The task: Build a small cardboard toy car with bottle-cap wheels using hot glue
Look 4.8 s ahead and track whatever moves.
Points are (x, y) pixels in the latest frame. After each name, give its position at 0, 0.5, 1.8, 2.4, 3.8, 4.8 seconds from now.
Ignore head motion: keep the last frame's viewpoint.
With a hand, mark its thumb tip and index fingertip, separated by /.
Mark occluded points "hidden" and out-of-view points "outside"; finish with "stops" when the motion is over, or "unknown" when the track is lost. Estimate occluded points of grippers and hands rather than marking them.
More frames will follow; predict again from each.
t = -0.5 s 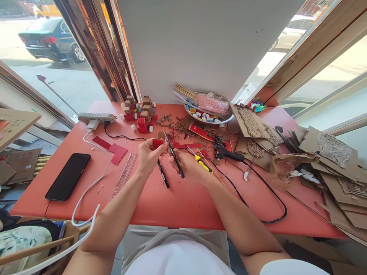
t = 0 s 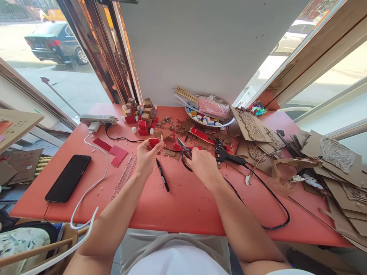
small red and brown cardboard piece: (154, 142) (169, 148) (168, 142) (172, 144) (172, 147) (151, 137)
left hand: (168, 140)/(160, 143) (178, 147)/(175, 151) (169, 144)/(174, 141) (172, 147)/(177, 141) (172, 150)/(182, 142) (149, 134)/(155, 130)
right hand: (184, 157)/(187, 157) (166, 155)/(176, 151) (171, 154)/(170, 155) (169, 151)/(166, 156) (168, 148)/(175, 158) (162, 161)/(165, 169)

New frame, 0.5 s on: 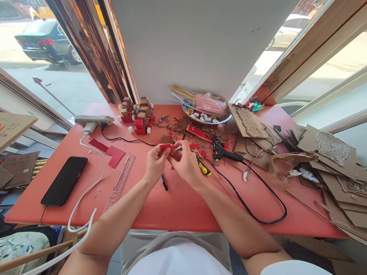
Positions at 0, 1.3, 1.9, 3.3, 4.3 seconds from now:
small red and brown cardboard piece: (166, 147) (165, 141) (169, 143) (169, 146) (148, 137)
left hand: (175, 146)/(172, 150) (166, 143)/(171, 140) (168, 146)/(174, 140) (169, 149)/(179, 140) (145, 133)/(152, 130)
right hand: (163, 154)/(173, 149) (169, 152)/(168, 154) (166, 151)/(164, 156) (165, 147)/(172, 157) (159, 161)/(163, 168)

